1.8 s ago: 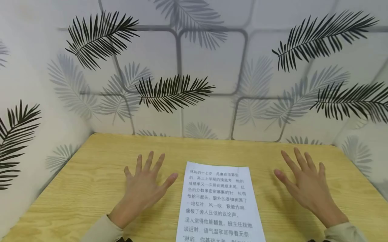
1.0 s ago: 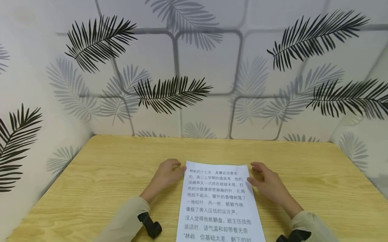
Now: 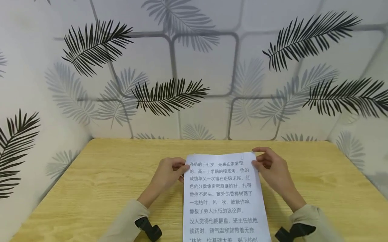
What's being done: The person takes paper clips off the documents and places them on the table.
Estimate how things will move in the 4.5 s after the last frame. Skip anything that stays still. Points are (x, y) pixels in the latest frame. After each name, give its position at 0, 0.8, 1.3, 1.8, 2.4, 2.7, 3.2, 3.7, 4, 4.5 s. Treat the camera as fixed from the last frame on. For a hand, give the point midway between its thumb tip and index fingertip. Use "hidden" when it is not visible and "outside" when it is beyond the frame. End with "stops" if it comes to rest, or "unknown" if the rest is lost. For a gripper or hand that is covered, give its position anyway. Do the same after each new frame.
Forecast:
small pale paper clip: hidden hidden hidden hidden hidden hidden (256, 150) (258, 150) (259, 149) (264, 147)
left hand: (191, 164) (185, 155) (186, 158) (188, 161) stops
right hand: (249, 154) (242, 143) (244, 149) (245, 151) (245, 148) (247, 147) (253, 144) (255, 143) (257, 142) (261, 141)

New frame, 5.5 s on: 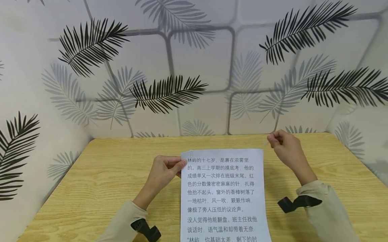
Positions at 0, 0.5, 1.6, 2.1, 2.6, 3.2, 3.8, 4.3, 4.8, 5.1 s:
small pale paper clip: (268, 143) (272, 148) (276, 161) stops
right hand: (264, 137) (267, 141) (274, 153) (259, 131) (221, 130) (199, 142) (192, 146) stops

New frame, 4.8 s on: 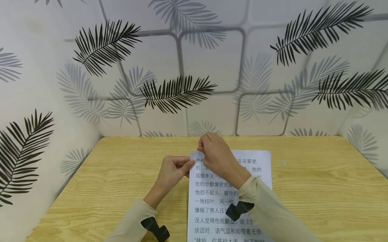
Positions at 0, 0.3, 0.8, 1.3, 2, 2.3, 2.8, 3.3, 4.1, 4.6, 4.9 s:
small pale paper clip: (198, 151) (199, 150) (200, 150) (203, 148) (210, 142) (212, 139) (217, 141) (222, 141) (236, 137) (264, 138) (288, 149)
right hand: (201, 146) (202, 146) (203, 147) (208, 144) (212, 137) (213, 136) (218, 137) (222, 136) (235, 133) (261, 135) (287, 147)

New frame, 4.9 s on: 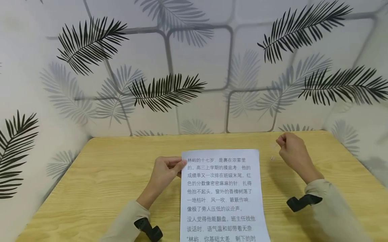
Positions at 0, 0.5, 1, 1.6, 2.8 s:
small pale paper clip: (276, 145) (281, 154) (280, 159) (280, 167) hidden
right hand: (275, 142) (277, 149) (278, 153) (278, 153) (270, 157)

